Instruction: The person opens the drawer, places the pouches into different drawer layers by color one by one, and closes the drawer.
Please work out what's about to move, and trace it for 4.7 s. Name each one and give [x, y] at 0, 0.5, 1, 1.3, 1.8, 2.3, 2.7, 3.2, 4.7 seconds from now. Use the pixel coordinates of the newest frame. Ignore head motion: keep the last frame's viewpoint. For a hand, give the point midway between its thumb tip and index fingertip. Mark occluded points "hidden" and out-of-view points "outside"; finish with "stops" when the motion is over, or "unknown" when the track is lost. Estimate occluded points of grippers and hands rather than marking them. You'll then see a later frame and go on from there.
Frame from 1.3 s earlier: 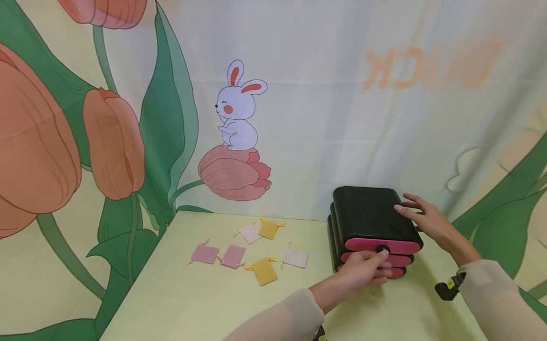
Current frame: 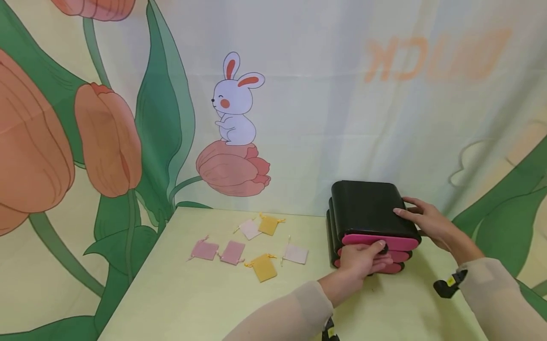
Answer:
pink drawer with black knob: [380, 242] [384, 251] [386, 259] stops
white drawstring pouch: [296, 254] [296, 254] [296, 254] [296, 254] [296, 254] [296, 254] [296, 254] [296, 254] [376, 260]
left hand: [375, 239] [382, 256] [387, 273] [387, 276] [371, 289] [306, 255] [288, 245] [284, 248] [357, 242]

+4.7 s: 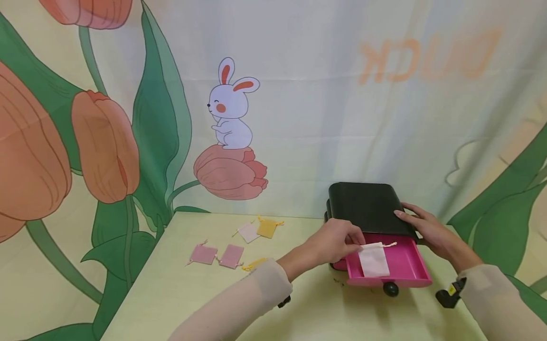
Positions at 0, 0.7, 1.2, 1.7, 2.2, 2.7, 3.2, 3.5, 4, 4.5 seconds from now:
white drawstring pouch: [248, 232] [248, 232] [248, 232] [248, 232] [250, 233] [248, 225] [301, 216] [349, 227] [404, 253] [408, 263]
left hand: [355, 243] [348, 239] [287, 218] [246, 217] [244, 224] [243, 214] [292, 206] [334, 213] [383, 235] [390, 245]

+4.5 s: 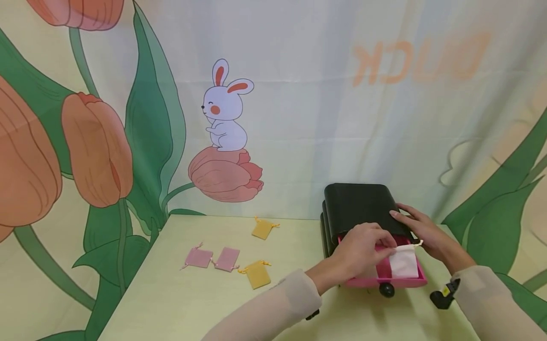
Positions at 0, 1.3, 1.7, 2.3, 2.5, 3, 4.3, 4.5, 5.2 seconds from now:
pink drawer with black knob: [382, 267] [382, 267] [380, 260] [374, 248] [373, 243] stops
pink drawer with black knob: [336, 255] [336, 255] [336, 255] [336, 255] [336, 255] [369, 256] [373, 270] stops
white drawstring pouch: [403, 262] [391, 265] [391, 265] hidden hidden hidden hidden hidden hidden
left hand: [385, 244] [380, 301] [380, 286] [373, 251] [370, 246] [366, 256] [376, 287] [377, 288] [340, 298]

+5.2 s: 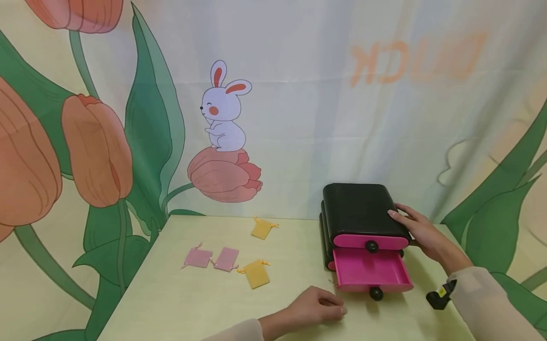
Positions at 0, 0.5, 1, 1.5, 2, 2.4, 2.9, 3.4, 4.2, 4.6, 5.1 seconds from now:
yellow drawstring pouch: [256, 274] [256, 274] [257, 273] [281, 272] [344, 261] [359, 266] stops
yellow drawstring pouch: [262, 228] [262, 228] [262, 228] [262, 228] [262, 228] [262, 228] [262, 228] [263, 229] [265, 230] [265, 239] [292, 242]
left hand: [338, 297] [271, 263] [252, 263] [274, 259] [330, 249] [346, 253] [342, 258] [282, 235] [264, 220] [264, 228] [289, 231]

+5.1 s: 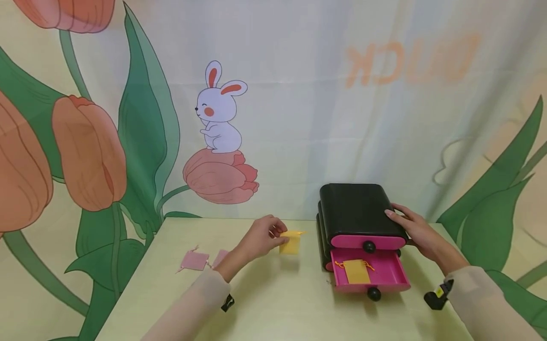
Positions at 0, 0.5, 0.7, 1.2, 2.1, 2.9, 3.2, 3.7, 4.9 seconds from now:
pink drawer with black knob: [369, 271] [369, 271] [369, 271] [369, 271] [369, 271] [367, 264] [365, 259] stops
pink drawer with black knob: [329, 266] [329, 266] [329, 266] [329, 266] [329, 266] [329, 266] [329, 266] [376, 268] [365, 283]
yellow drawstring pouch: [290, 243] [354, 262] [372, 268] [380, 267] [375, 265] [375, 265] hidden hidden hidden
left hand: [286, 232] [342, 248] [358, 254] [363, 255] [368, 301] [367, 276] [363, 264] [358, 268] [366, 296]

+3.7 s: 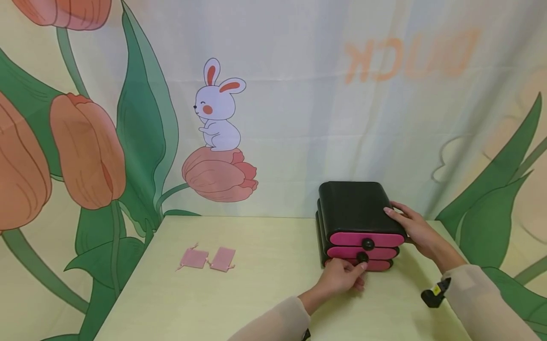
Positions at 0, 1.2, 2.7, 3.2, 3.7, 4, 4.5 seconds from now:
pink drawer with black knob: [374, 265] [363, 280] stops
pink drawstring pouch: [223, 259] [223, 259] [224, 258] [230, 259] [286, 271] [328, 271] [347, 277]
left hand: [356, 266] [365, 293] [223, 257] [229, 260] [281, 259] [314, 252] [334, 257]

